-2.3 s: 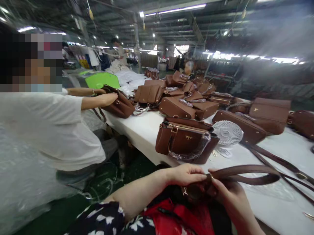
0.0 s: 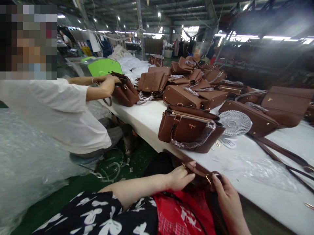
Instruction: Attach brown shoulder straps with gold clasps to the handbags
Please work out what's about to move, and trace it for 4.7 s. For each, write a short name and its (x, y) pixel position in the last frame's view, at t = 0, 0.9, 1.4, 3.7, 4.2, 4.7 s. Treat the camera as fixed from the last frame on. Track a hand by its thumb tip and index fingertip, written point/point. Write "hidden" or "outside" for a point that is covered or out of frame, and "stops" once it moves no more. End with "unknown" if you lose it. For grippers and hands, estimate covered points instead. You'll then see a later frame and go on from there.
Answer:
brown shoulder strap with gold clasps: (206, 176) (207, 183) (216, 183) (225, 189) (226, 206) (237, 200)
left hand: (195, 178)/(200, 170) (190, 170)/(194, 170) (192, 168)/(191, 167) (185, 173)/(185, 172) (195, 178)/(182, 182) (202, 170)/(198, 174)
right hand: (213, 176)/(210, 176) (221, 188)/(211, 182) (229, 190)/(225, 191) (277, 198)/(259, 197) (265, 204)/(271, 214) unknown

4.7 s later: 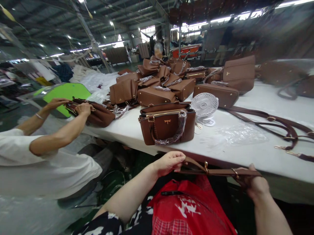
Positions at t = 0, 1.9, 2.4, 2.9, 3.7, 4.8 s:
brown shoulder strap with gold clasps: (218, 172) (204, 174) (183, 139) (165, 112) (160, 111) (165, 110)
brown handbag with plastic-wrapped handles: (167, 125) (167, 125) (167, 125) (167, 125) (156, 129) (161, 130)
left hand: (185, 158)/(185, 164) (202, 164)/(199, 176) (145, 129)/(151, 134) (140, 115)/(144, 118) (132, 115)/(135, 115) (140, 120)/(139, 123)

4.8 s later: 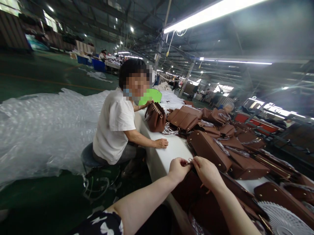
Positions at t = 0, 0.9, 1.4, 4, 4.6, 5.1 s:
brown shoulder strap with gold clasps: (235, 191) (240, 192) (242, 193) hidden (253, 218) (252, 222)
brown handbag with plastic-wrapped handles: (211, 204) (210, 208) (218, 212) hidden outside outside
right hand: (193, 160)/(194, 167) (193, 163)/(192, 165) (190, 167)/(192, 165) unknown

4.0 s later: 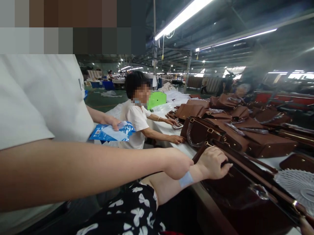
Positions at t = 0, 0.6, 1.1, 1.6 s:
brown shoulder strap with gold clasps: hidden (254, 171) (253, 173) outside

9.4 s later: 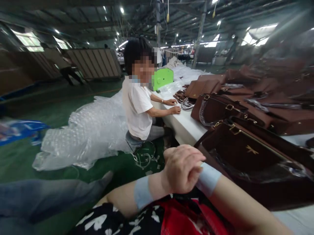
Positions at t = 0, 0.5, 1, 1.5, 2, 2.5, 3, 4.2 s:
brown shoulder strap with gold clasps: (199, 145) (206, 157) (237, 153) (263, 203) (288, 216) (300, 224) (276, 184) (251, 141)
brown handbag with plastic-wrapped handles: (253, 166) (253, 166) (253, 166) (253, 166) (253, 166) (253, 166) (253, 166) (247, 163)
left hand: (203, 174)/(207, 164) outside/(278, 207) (233, 171)/(233, 164) (245, 194)/(232, 199) (257, 208)/(245, 213) (258, 211)/(245, 207) outside outside
right hand: (174, 158)/(171, 153) (204, 173)/(199, 158) (195, 161)/(195, 162) (250, 207)/(242, 205) (257, 206)/(247, 205) (260, 204)/(255, 211) outside outside

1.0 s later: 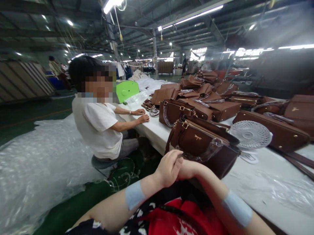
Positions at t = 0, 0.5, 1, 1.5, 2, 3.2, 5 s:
brown shoulder strap with gold clasps: (169, 144) (190, 174) (201, 176) (210, 178) (189, 157) (184, 131) (153, 165)
left hand: (180, 158)/(184, 153) (195, 173)/(191, 182) (203, 181)/(199, 189) (206, 182)/(200, 184) (234, 127)/(226, 130) (244, 150)/(234, 149) (170, 143)/(170, 137)
right hand: (156, 161)/(158, 163) (199, 182)/(198, 184) (203, 178)/(200, 182) (206, 176)/(206, 184) (247, 158)/(245, 158) (243, 153)/(239, 151) unknown

